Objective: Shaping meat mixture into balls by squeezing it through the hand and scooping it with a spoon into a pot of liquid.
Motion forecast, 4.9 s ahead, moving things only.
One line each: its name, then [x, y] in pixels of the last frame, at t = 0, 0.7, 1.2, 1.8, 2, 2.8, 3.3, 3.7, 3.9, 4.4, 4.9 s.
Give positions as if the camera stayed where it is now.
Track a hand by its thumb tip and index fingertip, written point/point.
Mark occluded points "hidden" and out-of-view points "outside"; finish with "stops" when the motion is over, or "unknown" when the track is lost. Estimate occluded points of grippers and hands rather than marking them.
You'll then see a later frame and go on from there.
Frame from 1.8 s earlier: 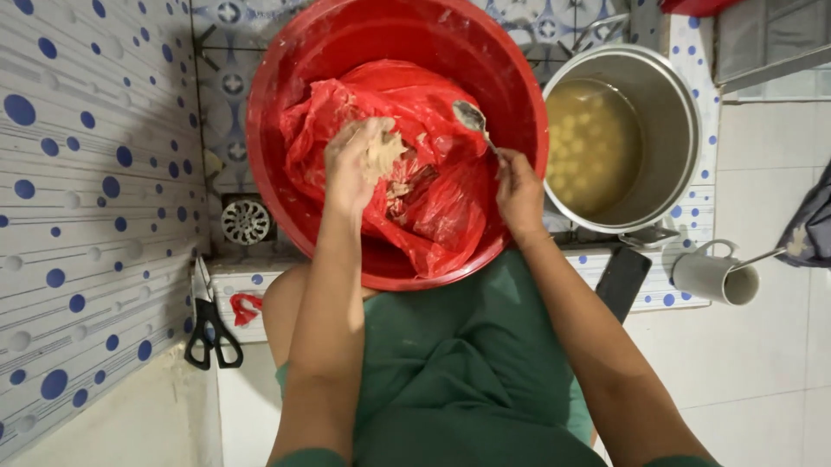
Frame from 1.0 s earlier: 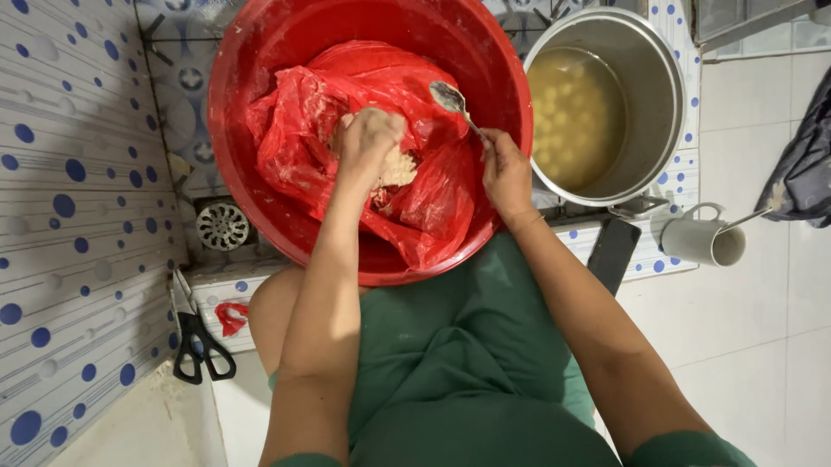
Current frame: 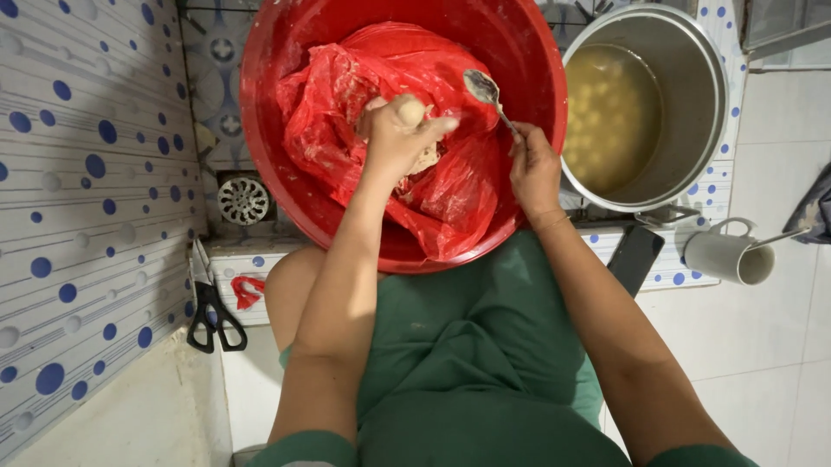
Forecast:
metal spoon: [496, 104] [493, 103] [493, 103] [491, 102] [492, 103] [498, 102] [492, 91] [467, 103] [460, 104] [450, 128] [526, 132]
handful of beige meat mixture: [415, 143] [412, 139] [418, 129] [417, 124] [426, 121] [423, 123] [425, 116] [418, 131] stops
beige meatball: hidden hidden hidden hidden hidden hidden hidden [424, 117] [420, 116] [425, 121] [514, 113]
left hand: [450, 118]/[417, 121] [445, 128]/[430, 126] [452, 117]/[440, 113] [450, 126]/[437, 126] [462, 124]/[440, 125] [460, 121]/[440, 124] [469, 123]/[454, 101] [454, 128]/[441, 128] [451, 120]/[439, 131] [434, 133]/[428, 130] [431, 137]/[427, 135]
right hand: [519, 136]/[510, 127] [517, 136]/[507, 127] [516, 138]/[510, 127] [516, 139]/[510, 126] [516, 140]/[509, 128] [521, 136]/[512, 125] [526, 133]/[513, 121] [501, 140]/[496, 132] [492, 142]/[489, 135] [482, 160]/[473, 155] [563, 167]/[559, 162]

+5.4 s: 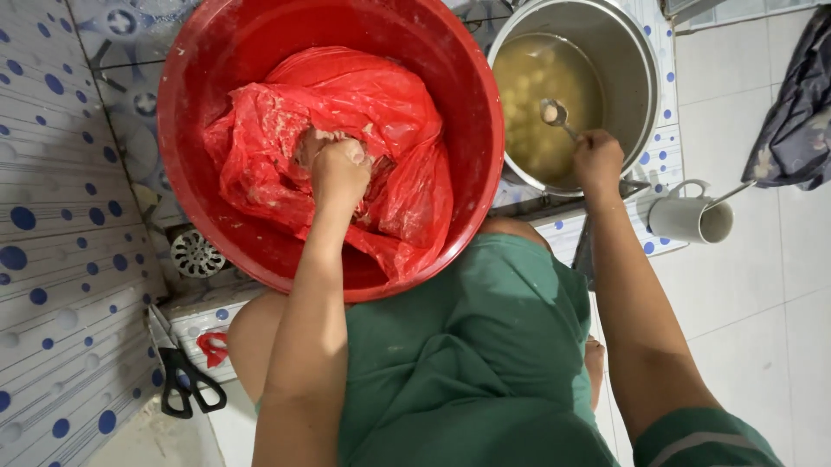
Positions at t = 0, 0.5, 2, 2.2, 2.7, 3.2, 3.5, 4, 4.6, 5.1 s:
metal spoon: [562, 123] [570, 125] [422, 112] [423, 111] [423, 114] [425, 113] [429, 115] [437, 109] [426, 119] [427, 124]
handful of beige meat mixture: [351, 154] [348, 154] [342, 170] [355, 178] [307, 178] [313, 181] [328, 185] [333, 191] [343, 174] [340, 175]
left hand: [369, 162]/[364, 162] [366, 161]/[360, 164] [366, 194]/[371, 180] [362, 194]/[371, 183] [245, 152]/[301, 150] [303, 138]/[293, 137] [337, 146]/[316, 160] [323, 138]/[326, 148] [361, 143]/[343, 155] [355, 142]/[337, 130]
right hand: [585, 139]/[582, 137] [588, 139]/[585, 140] [451, 144]/[444, 132] [453, 142]/[444, 132] [452, 145]/[443, 134] [455, 146]/[446, 134] [456, 146]/[448, 134] [464, 143]/[454, 131] [454, 153]/[444, 142] [454, 154]/[444, 143]

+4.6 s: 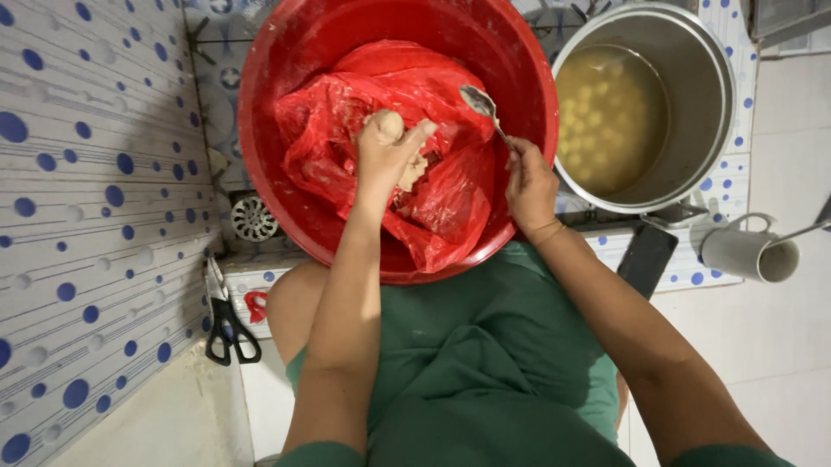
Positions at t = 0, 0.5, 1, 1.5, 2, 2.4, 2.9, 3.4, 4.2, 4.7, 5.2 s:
metal spoon: [493, 117] [493, 121] [490, 122] [488, 121] [485, 122] [484, 123] [483, 124] [483, 126] [487, 120] [470, 134] [448, 138]
handful of beige meat mixture: [405, 158] [403, 159] [410, 163] [414, 147] [415, 144] [417, 142] [421, 145] [429, 143] [422, 146] [421, 149] [416, 154]
left hand: [428, 132]/[408, 140] [423, 128]/[407, 115] [434, 139]/[417, 137] [450, 147]/[435, 123] [454, 147]/[433, 147] [454, 146]/[440, 125] [454, 142]/[440, 142] [465, 152]/[449, 131] [446, 143]/[434, 162] [455, 155]/[442, 137] [451, 153]/[446, 143]
right hand: [515, 153]/[507, 141] [515, 154]/[507, 142] [512, 157]/[505, 145] [511, 159]/[506, 146] [510, 159]/[505, 146] [508, 160]/[504, 147] [507, 161]/[503, 148] [506, 160]/[502, 147] [513, 156]/[505, 145] [508, 172]/[503, 156] [488, 172]/[480, 157]

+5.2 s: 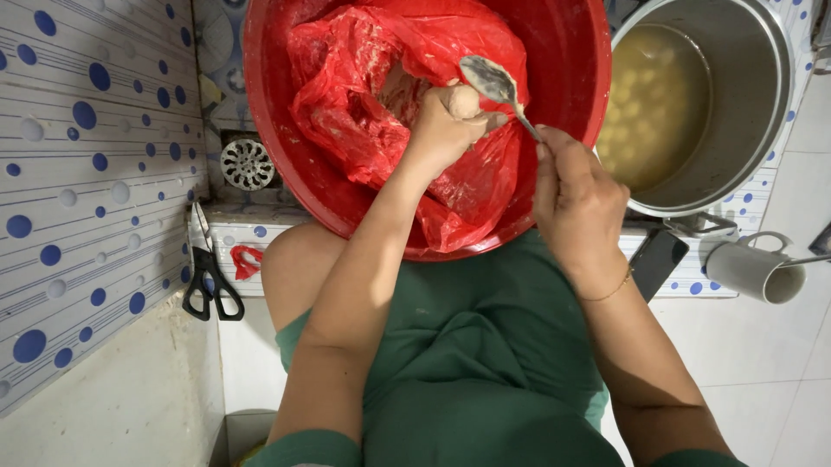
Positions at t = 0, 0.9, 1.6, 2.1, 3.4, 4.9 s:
metal spoon: [512, 101] [502, 142] [665, 132] [717, 104] [485, 174] [478, 151]
handful of beige meat mixture: [458, 115] [455, 126] [466, 115] [464, 101] [442, 103] [448, 118]
beige meatball: [464, 101] [480, 125] [649, 118] [669, 119] hidden hidden
left hand: [499, 121]/[495, 109] [482, 122]/[478, 122] [487, 131]/[473, 134] [495, 111]/[470, 120] [471, 97]/[455, 99] [429, 78]/[453, 98]
right hand: [550, 150]/[546, 130] [543, 170]/[533, 167] [679, 159]/[673, 153] [686, 157]/[692, 141] [504, 205]/[492, 189] [514, 191]/[498, 166]

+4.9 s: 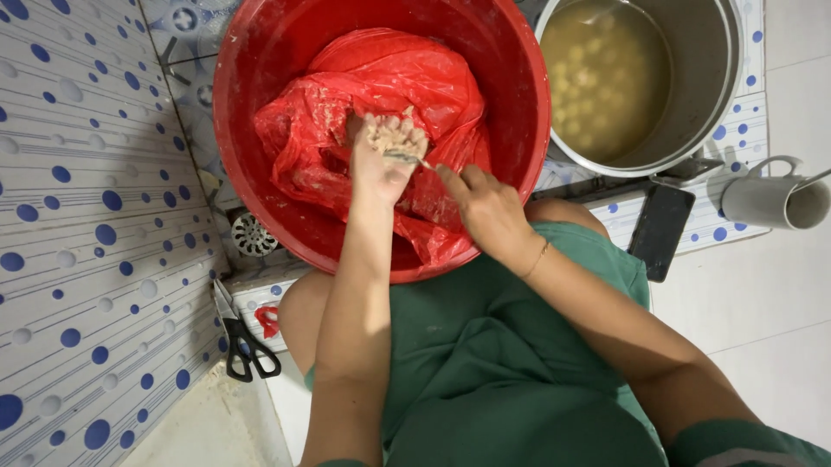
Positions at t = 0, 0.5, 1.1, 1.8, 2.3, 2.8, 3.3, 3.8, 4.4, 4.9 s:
metal spoon: [417, 161] [407, 181] [402, 148] [447, 107] [455, 96] stops
handful of beige meat mixture: [392, 137] [375, 138] [394, 132] [360, 123] [371, 123] [373, 122] [378, 122] [381, 120] stops
left hand: [362, 109]/[390, 119] [342, 106]/[366, 121] [357, 106]/[387, 116] [387, 114]/[373, 103] [389, 104]/[386, 113] [406, 113]/[397, 108] [407, 116]/[395, 124] [412, 110]/[403, 110] [418, 118]/[392, 130] [422, 121]/[401, 119]
right hand: [462, 185]/[441, 168] [461, 208]/[434, 191] [451, 171]/[427, 155] [482, 136]/[466, 119] [483, 127]/[473, 110] stops

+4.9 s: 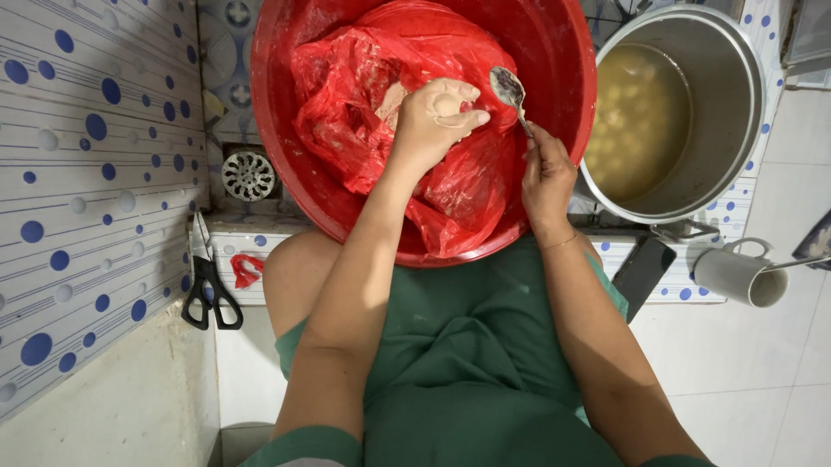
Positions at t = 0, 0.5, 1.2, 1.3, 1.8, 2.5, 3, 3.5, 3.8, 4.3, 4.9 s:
metal spoon: [519, 108] [519, 108] [519, 108] [521, 108] [521, 106] [498, 103] [473, 121] [484, 147] [622, 124] [646, 99] [649, 120]
handful of beige meat mixture: [445, 106] [443, 105] [451, 113] [449, 113] [447, 111] [442, 122] [437, 125] [436, 130] [445, 125] [442, 124] [429, 114]
beige meatball: hidden hidden hidden hidden hidden [447, 106] [443, 107] [470, 130] [617, 106] hidden hidden
left hand: [481, 120]/[463, 111] [485, 117]/[452, 116] [479, 125]/[469, 120] [476, 123]/[462, 125] [481, 101]/[462, 123] [470, 128]/[456, 124] [465, 125]/[465, 115] [451, 129]/[453, 129] [452, 130]/[453, 130] [453, 131]/[450, 131] [442, 122]/[439, 117]
right hand: [533, 146]/[528, 127] [533, 146]/[529, 126] [534, 147]/[530, 127] [534, 147]/[530, 127] [536, 147]/[532, 126] [532, 156]/[520, 125] [504, 169]/[491, 140] [520, 175]/[510, 165] [638, 157]/[629, 155] [650, 131]/[644, 122] [659, 145]/[654, 137]

